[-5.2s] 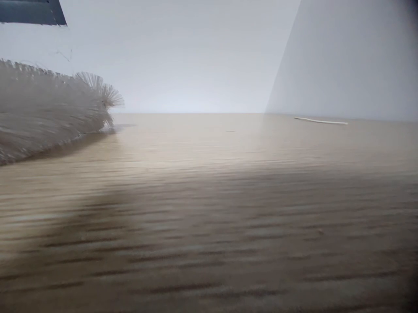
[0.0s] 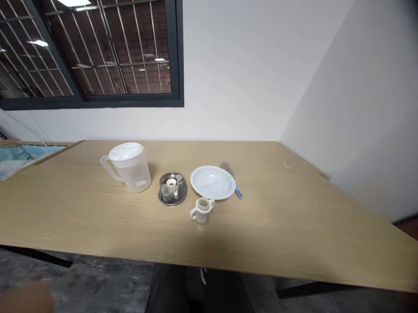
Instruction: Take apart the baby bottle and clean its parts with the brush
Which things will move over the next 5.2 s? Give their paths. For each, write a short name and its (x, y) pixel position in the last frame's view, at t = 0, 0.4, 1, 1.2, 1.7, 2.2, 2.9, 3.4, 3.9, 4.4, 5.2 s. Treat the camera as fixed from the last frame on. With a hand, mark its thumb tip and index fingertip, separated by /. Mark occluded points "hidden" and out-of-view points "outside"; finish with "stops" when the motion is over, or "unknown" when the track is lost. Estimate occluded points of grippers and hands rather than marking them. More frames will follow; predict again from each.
clear straw insert with white weight: (178, 184) (178, 184) (178, 184) (178, 184) (178, 184) (179, 186) (188, 171) (215, 177) (219, 183) (213, 198) (212, 200)

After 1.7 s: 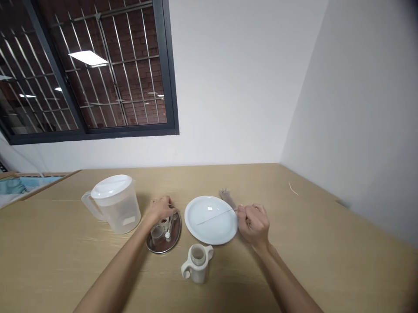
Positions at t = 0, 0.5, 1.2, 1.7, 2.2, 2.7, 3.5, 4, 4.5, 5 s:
baby bottle with white handles: (198, 263) (198, 263) (198, 263) (198, 263) (198, 263) (198, 263) (198, 263) (198, 263) (200, 265) (188, 269)
clear straw insert with white weight: (170, 227) (171, 226) (173, 214) (200, 228) (207, 236) (205, 252) (205, 254) (203, 254) (200, 253) (183, 258)
left hand: (177, 208)/(171, 203) (177, 208)/(170, 204) (174, 206)/(162, 196) (193, 223)/(183, 208) (199, 233)/(192, 219) (200, 254)/(196, 238) (200, 255)/(203, 243) (199, 256)/(203, 246) (197, 258)/(201, 246) (181, 264)/(187, 248)
right hand: (240, 208)/(244, 222) (245, 207)/(251, 222) (244, 206)/(250, 222) (246, 206)/(250, 221) (246, 207)/(251, 222) (244, 208)/(250, 225) (242, 209)/(248, 226) (236, 213)/(243, 229) (218, 240)/(222, 252) (200, 258)/(198, 255)

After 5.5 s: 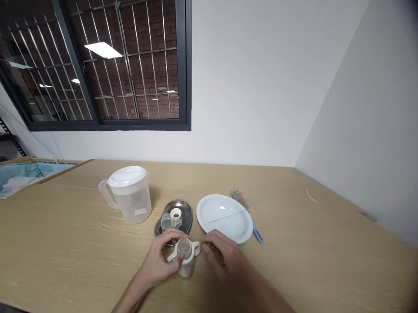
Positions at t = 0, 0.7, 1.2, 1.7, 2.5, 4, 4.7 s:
white screw collar with nipple: (176, 214) (176, 214) (174, 214) (176, 213) (178, 214) (183, 203) (174, 199)
left hand: (183, 253)/(187, 239) (181, 254)/(187, 236) (181, 257)/(186, 237) (180, 258)/(185, 236) (180, 258)/(184, 237) (180, 253)/(179, 225) (174, 205)/(168, 193)
right hand: (207, 249)/(203, 251) (183, 220)/(175, 210) (175, 229)/(173, 218) (173, 210)/(174, 204) (174, 220)/(172, 209) (179, 210)/(178, 196) (172, 209)/(169, 190)

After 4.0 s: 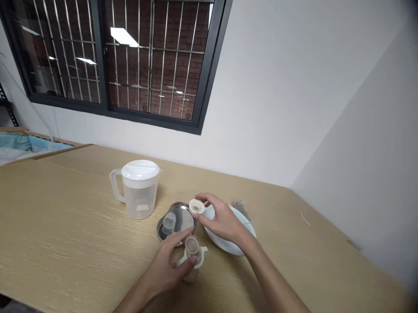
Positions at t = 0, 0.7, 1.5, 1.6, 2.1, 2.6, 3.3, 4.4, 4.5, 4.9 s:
white screw collar with nipple: (197, 207) (189, 201) (181, 208) (181, 207) (180, 207) (181, 208) (180, 210) (199, 235) (196, 240) (194, 247)
left hand: (193, 258)/(193, 229) (190, 208)/(187, 194) (181, 210)/(178, 200) (181, 210)/(178, 201) (181, 210)/(176, 199) (180, 210)/(179, 201) (184, 216)/(178, 197) (186, 270)/(196, 229) (187, 273)/(197, 231) (191, 281)/(199, 236)
right hand: (197, 214)/(196, 199) (193, 212)/(191, 191) (189, 209)/(186, 201) (190, 210)/(187, 202) (190, 210)/(187, 205) (188, 212)/(187, 206) (194, 198)/(181, 209) (200, 243)/(196, 228) (197, 250)/(191, 234) (197, 257)/(188, 244)

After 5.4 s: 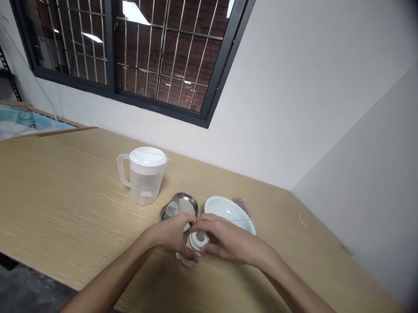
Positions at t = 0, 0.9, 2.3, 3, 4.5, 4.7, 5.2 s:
left hand: (196, 264)/(201, 231) (195, 264)/(199, 235) (197, 261)/(199, 237) (198, 261)/(196, 236) (202, 251)/(196, 228) (203, 248)/(198, 231) (200, 248)/(194, 232)
right hand: (205, 252)/(190, 236) (189, 229)/(207, 238) (206, 242)/(192, 244) (189, 229)/(210, 236) (188, 244)/(198, 242) (190, 241)/(204, 241) (208, 250)/(200, 244)

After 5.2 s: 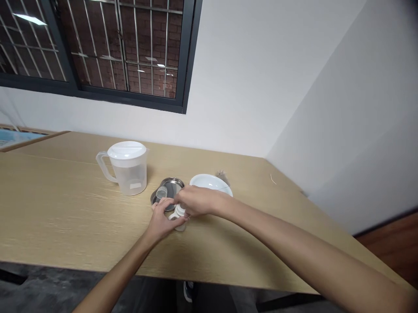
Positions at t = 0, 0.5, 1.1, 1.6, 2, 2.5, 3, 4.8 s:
right hand: (188, 214)/(183, 212) (175, 208)/(184, 204) (184, 217)/(184, 205) (173, 212)/(184, 205) (179, 216)/(184, 208) (184, 219)/(185, 209) (184, 219)/(184, 210) unknown

